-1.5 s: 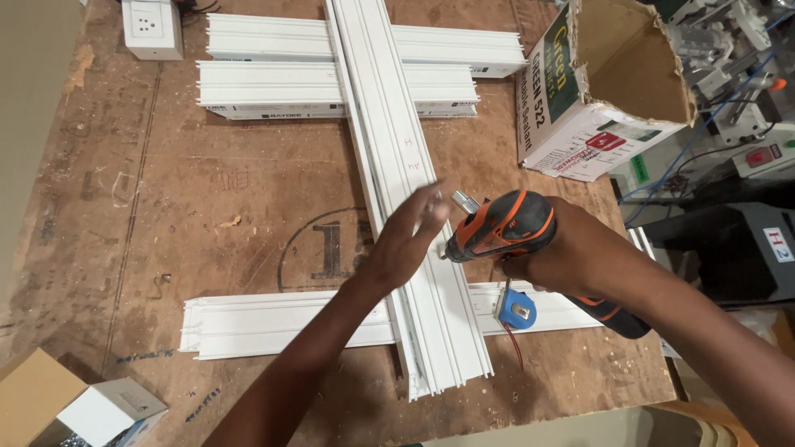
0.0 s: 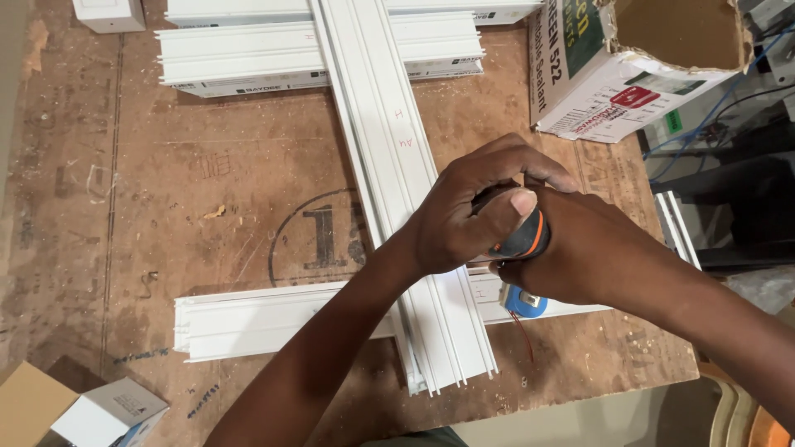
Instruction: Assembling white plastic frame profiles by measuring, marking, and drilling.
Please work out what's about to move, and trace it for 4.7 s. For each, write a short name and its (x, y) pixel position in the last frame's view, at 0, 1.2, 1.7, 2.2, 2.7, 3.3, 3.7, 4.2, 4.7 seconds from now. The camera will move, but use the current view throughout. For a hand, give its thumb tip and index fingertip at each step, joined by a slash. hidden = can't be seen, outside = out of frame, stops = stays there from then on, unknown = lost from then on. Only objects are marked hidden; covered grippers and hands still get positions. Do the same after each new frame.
orange and black cordless drill: (528, 236) (531, 240) (535, 237) (538, 245) (551, 254) (579, 215) (558, 202) (551, 197) (537, 184)
left hand: (524, 201)/(554, 193) (526, 211)/(554, 205) (505, 225)/(522, 180) (319, 397)/(332, 381) (333, 402)/(339, 394) (439, 219)/(447, 200) (439, 212)/(448, 178) (438, 212)/(446, 179) (425, 212)/(439, 162)
right hand: (508, 281)/(518, 251) (498, 282)/(510, 249) (513, 279)/(514, 245) (531, 292)/(489, 254) (525, 296)/(485, 258) (536, 253)/(522, 201) (513, 236)/(505, 192) (508, 230)/(498, 185) (502, 218)/(502, 186)

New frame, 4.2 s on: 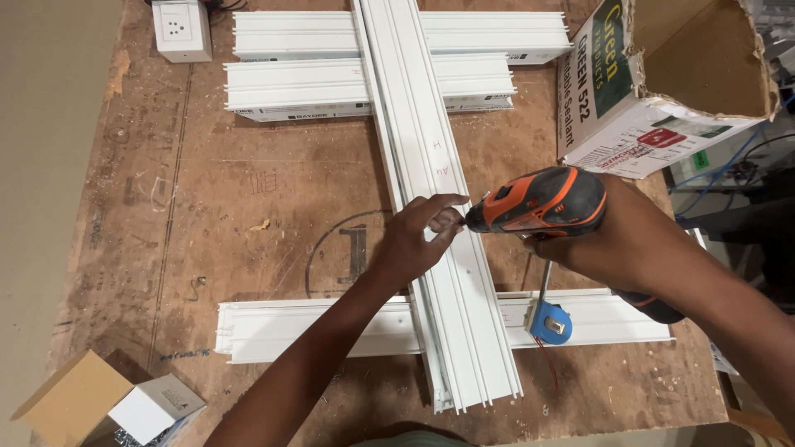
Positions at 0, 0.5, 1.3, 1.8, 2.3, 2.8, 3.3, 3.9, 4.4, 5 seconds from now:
orange and black cordless drill: (565, 217) (552, 205) (540, 190) (533, 182) (527, 180) (524, 179) (520, 180) (625, 219) (615, 304) (610, 297)
left hand: (457, 229)/(466, 198) (445, 230)/(459, 183) (504, 149)/(506, 79) (541, 152)/(569, 125) (534, 157)/(554, 135) (531, 159)/(549, 140) (527, 163)/(545, 145) (437, 197)/(412, 166) (454, 238)/(387, 201) (446, 236)/(385, 201)
right hand: (524, 247)/(515, 206) (518, 236)/(518, 207) (513, 225)/(503, 198) (505, 218)/(509, 195) (505, 220)/(511, 197) (505, 221)/(514, 197) (508, 223)/(512, 186) (587, 256)/(583, 197) (603, 330)/(627, 275) (607, 331)/(618, 283)

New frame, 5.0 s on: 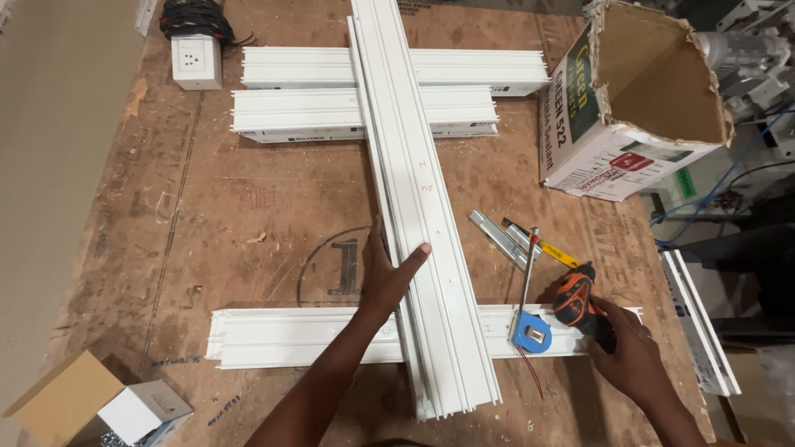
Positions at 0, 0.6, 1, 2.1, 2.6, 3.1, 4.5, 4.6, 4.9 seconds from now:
long white plastic frame profile: (412, 190) (410, 192) (392, 189) (401, 175) (386, 190) (386, 208) (392, 202) stops
small metal screw: (448, 283) (448, 283) (424, 287) hidden hidden hidden hidden hidden hidden
small metal screw: (437, 232) (437, 232) (414, 235) hidden hidden hidden hidden hidden hidden
left hand: (429, 250)/(375, 218) (419, 253)/(381, 220) (396, 253)/(377, 229) (452, 232)/(414, 196) (424, 236)/(378, 217) (395, 238)/(356, 214) (378, 302)/(368, 271) stops
right hand: (587, 345)/(596, 298) (468, 362)/(482, 327) (423, 344)/(446, 308) (431, 360)/(466, 305) (390, 387)/(425, 334) (403, 406)/(457, 356) (487, 279)/(503, 248) (487, 265)/(499, 235) (492, 239)/(495, 222)

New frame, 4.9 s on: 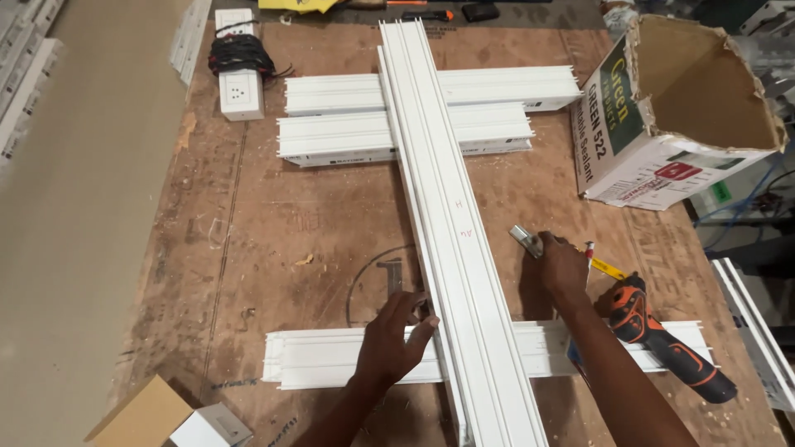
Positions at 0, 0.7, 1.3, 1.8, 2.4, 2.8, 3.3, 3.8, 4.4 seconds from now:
silver metal channel piece: (534, 245) (590, 358) outside outside outside outside hidden hidden hidden
left hand: (435, 321)/(425, 297) (431, 315)/(427, 295) (477, 309)/(425, 264) (472, 302)/(430, 265) stops
right hand: (539, 253)/(541, 235) (599, 366)/(599, 349) outside outside outside outside outside/(531, 440) (526, 444)/(530, 442) (597, 428)/(600, 426)

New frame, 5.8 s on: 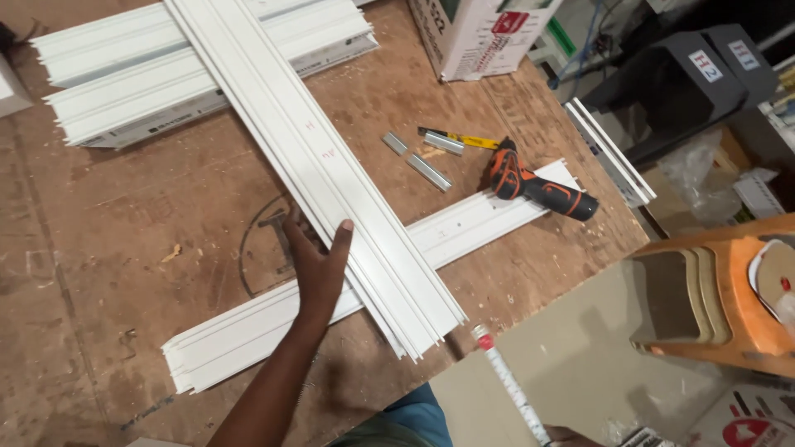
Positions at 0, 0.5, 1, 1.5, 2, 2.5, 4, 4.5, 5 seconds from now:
blue tape measure: hidden (534, 433) (531, 433) (516, 419) (495, 388) (482, 361) hidden (483, 374) (457, 352)
left hand: (351, 225)/(301, 202) (351, 227)/(300, 205) (352, 226)/(298, 208) (353, 223)/(300, 205) (351, 223)/(300, 203) (357, 223)/(302, 201) (305, 340)/(306, 326) (308, 390)/(309, 383) (318, 385)/(316, 378)

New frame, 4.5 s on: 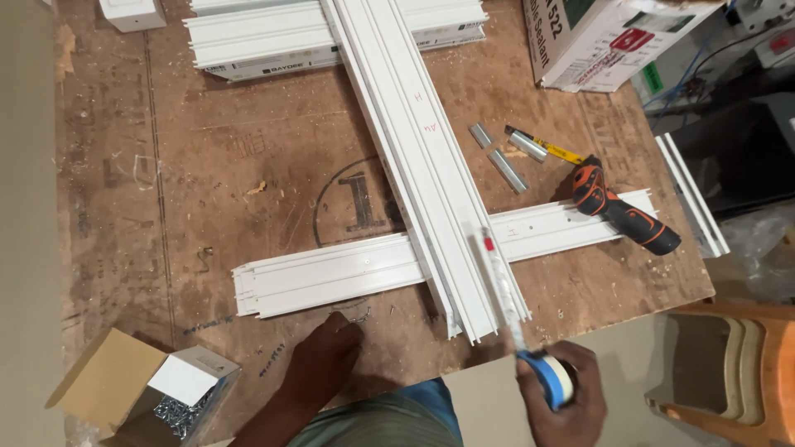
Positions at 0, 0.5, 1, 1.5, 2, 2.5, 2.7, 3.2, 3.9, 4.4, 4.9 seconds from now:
orange and black cordless drill: (617, 210) (617, 210) (617, 210) (617, 210) (617, 210) (617, 210) (617, 210) (617, 210) (617, 210) (618, 195) (669, 164)
blue tape measure: (548, 377) (527, 350) (526, 344) (525, 331) (529, 332) (529, 328) (528, 328) (529, 329) (524, 219) (535, 221) (535, 221)
small metal screw: hidden hidden (414, 276) (462, 206) (470, 200) (472, 199) (471, 199) (472, 194) (467, 185) (471, 190) (472, 194)
left hand: (354, 345)/(357, 339) (367, 343)/(365, 336) (402, 292)/(408, 281) (449, 219)/(455, 211) (462, 206)/(465, 200) (465, 206)/(466, 200) (466, 204)/(469, 195) (467, 205)/(471, 187) (463, 204)/(470, 183) (465, 206)/(475, 173) (467, 207)/(476, 172)
right hand: (524, 364)/(553, 350) (508, 336)/(534, 321) (511, 340)/(537, 324) (510, 338)/(536, 323) (511, 339)/(536, 326) (509, 335)/(532, 324) (509, 336)/(533, 324) (514, 340)/(538, 327) (542, 220)/(555, 215) (599, 209)/(606, 156) (616, 175)/(637, 125)

